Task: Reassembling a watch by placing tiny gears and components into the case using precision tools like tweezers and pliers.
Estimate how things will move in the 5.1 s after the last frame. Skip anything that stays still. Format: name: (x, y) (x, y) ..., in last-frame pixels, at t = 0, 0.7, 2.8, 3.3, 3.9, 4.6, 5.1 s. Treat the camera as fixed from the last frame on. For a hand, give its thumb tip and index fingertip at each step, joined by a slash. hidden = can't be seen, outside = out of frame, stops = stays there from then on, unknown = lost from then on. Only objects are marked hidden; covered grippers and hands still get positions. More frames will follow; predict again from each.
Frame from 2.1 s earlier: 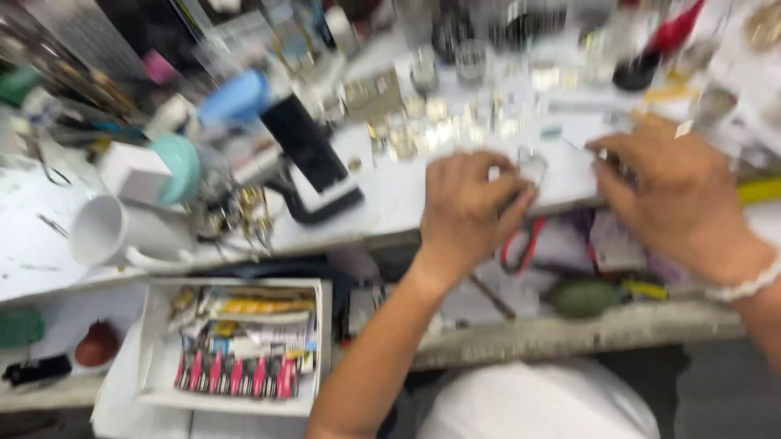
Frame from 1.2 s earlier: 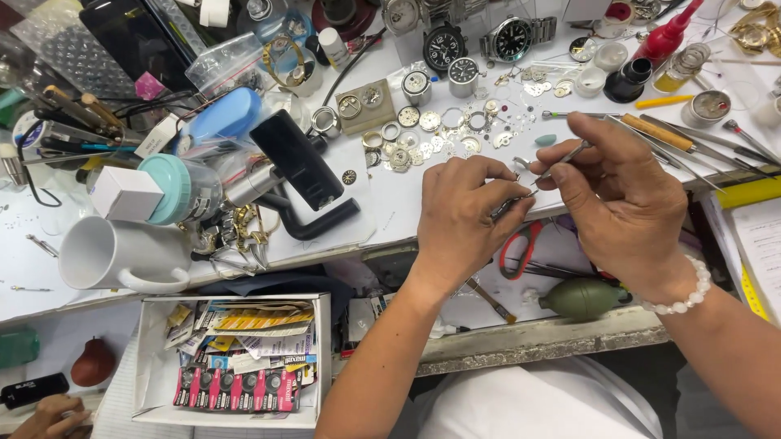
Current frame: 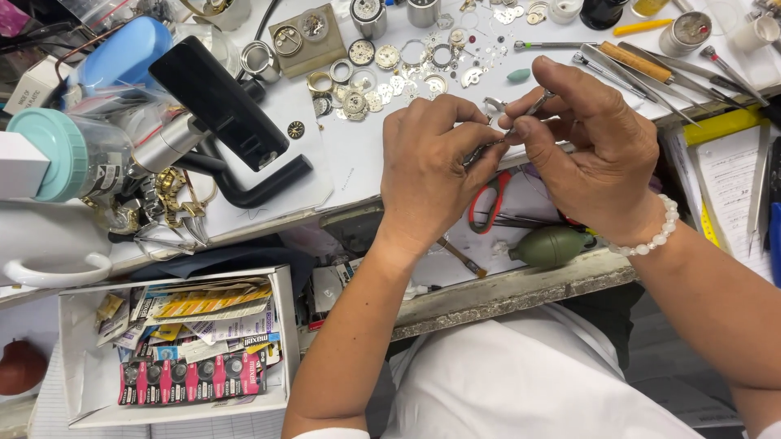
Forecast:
silver precision screwdriver: (531, 110) (558, 96) (586, 90) stops
steel tweezers: (625, 73) hidden (709, 183) (553, 163) (532, 156) (665, 98) hidden
right hand: (522, 118)/(545, 71) (572, 94)/(558, 81) (726, 162)/(697, 120) (552, 174)/(552, 155) (541, 157)/(539, 155) (642, 97)/(652, 72) (615, 74)/(629, 63)

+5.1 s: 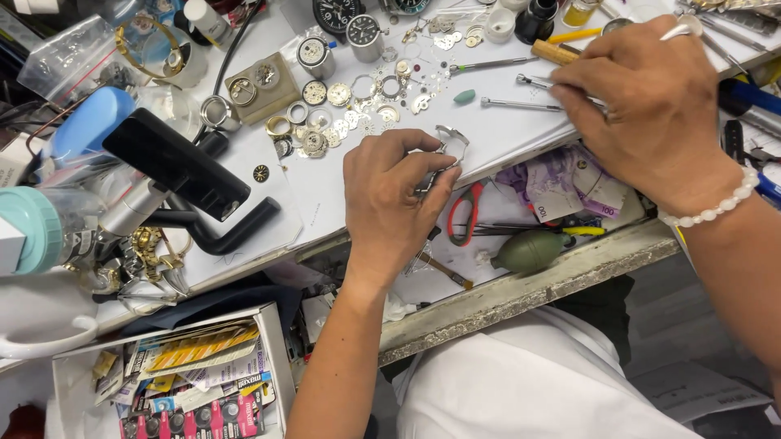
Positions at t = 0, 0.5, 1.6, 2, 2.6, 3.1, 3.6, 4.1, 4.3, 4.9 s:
silver precision screwdriver: (522, 105) (517, 108) (502, 97) stops
green-banded precision screwdriver: (492, 65) (492, 65) (492, 65) (487, 67) (465, 107) (440, 146) (439, 153) (429, 161) stops
right hand: (555, 84)/(565, 73) (506, 103)/(514, 100) (615, 39)/(620, 33) (503, 57)/(508, 54) (486, 103)/(510, 41) (466, 144)/(478, 100) (470, 145)/(476, 112) (460, 154)/(465, 119) (457, 152)/(465, 123) (469, 146)/(478, 110)

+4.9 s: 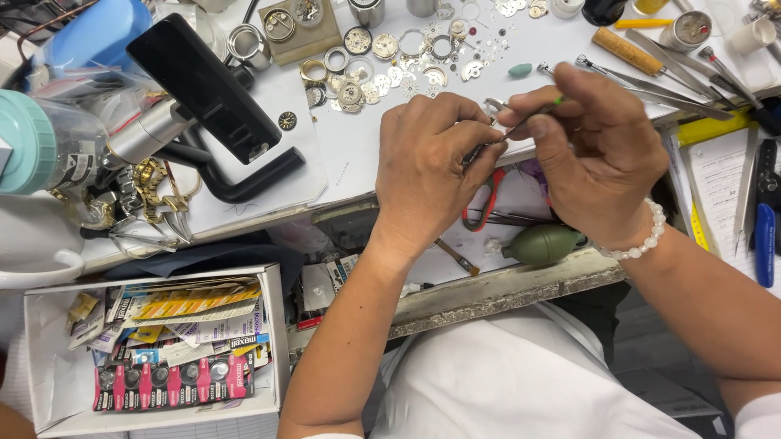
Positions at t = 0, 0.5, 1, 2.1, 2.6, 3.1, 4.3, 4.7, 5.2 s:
green-banded precision screwdriver: (537, 113) (542, 112) (531, 119) (536, 117) (610, 72) hidden (618, 68) stops
blue-handled cutting pliers: (765, 226) (765, 226) (765, 226) (765, 226) hidden hidden (726, 192) (571, 154) (631, 119)
left hand: (501, 139)/(493, 137) (501, 140)/(493, 138) (500, 139)/(492, 140) (500, 139)/(491, 140) (506, 142)/(494, 141) (508, 136)/(501, 136) (517, 134)/(505, 134) (505, 136)/(496, 139) (505, 137)/(494, 140)
right hand: (536, 118)/(561, 77) (539, 115)/(575, 77) (529, 121)/(558, 87) (543, 116)/(573, 76) (617, 72)/(611, 52) (541, 210)/(547, 200) (677, 204)/(719, 158) (567, 161)/(566, 125) (609, 143)/(618, 65)

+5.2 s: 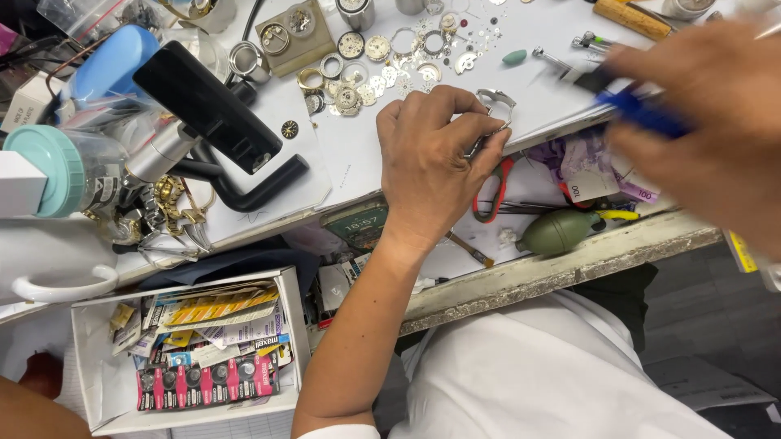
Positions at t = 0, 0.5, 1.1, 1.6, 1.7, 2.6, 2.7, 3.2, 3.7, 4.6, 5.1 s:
blue-handled cutting pliers: (622, 98) (599, 103) (552, 141) (607, 84) (635, 83) outside stops
left hand: (503, 126)/(492, 130) (504, 127)/(491, 130) (497, 129)/(494, 125) (507, 132)/(493, 125) (510, 131)/(496, 126) (485, 136)/(482, 124) (480, 135)/(479, 125) (485, 134)/(481, 129) (495, 139)/(487, 133) (510, 142)/(482, 128) (497, 141)/(489, 128)
right hand: (613, 122)/(614, 43) (596, 110)/(599, 63) (566, 147)/(556, 115) (619, 95)/(616, 47) (626, 101)/(639, 44) (524, 140)/(527, 122) (496, 129)/(495, 115) (501, 145)/(502, 130) (498, 151)/(495, 142) (511, 134)/(499, 130) (509, 142)/(502, 135)

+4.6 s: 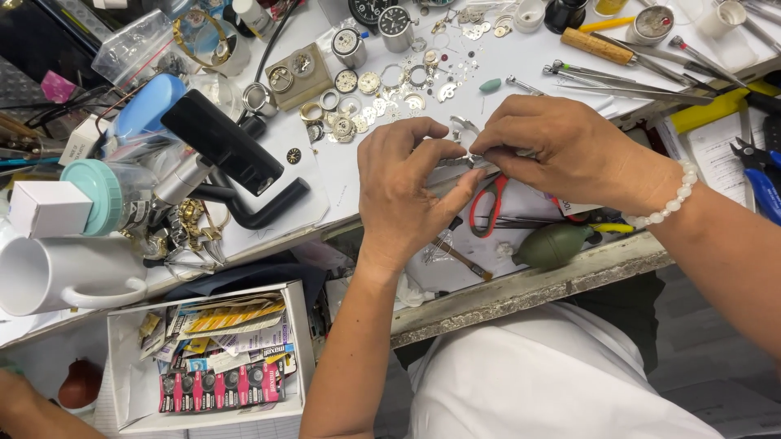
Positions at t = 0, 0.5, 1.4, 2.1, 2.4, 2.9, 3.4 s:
left hand: (482, 165)/(456, 153) (473, 164)/(464, 153) (477, 166)/(462, 160) (462, 159)/(456, 157) stops
right hand: (488, 157)/(476, 154) (486, 164)/(479, 158) (490, 162)/(493, 155) (483, 149)/(484, 152) stops

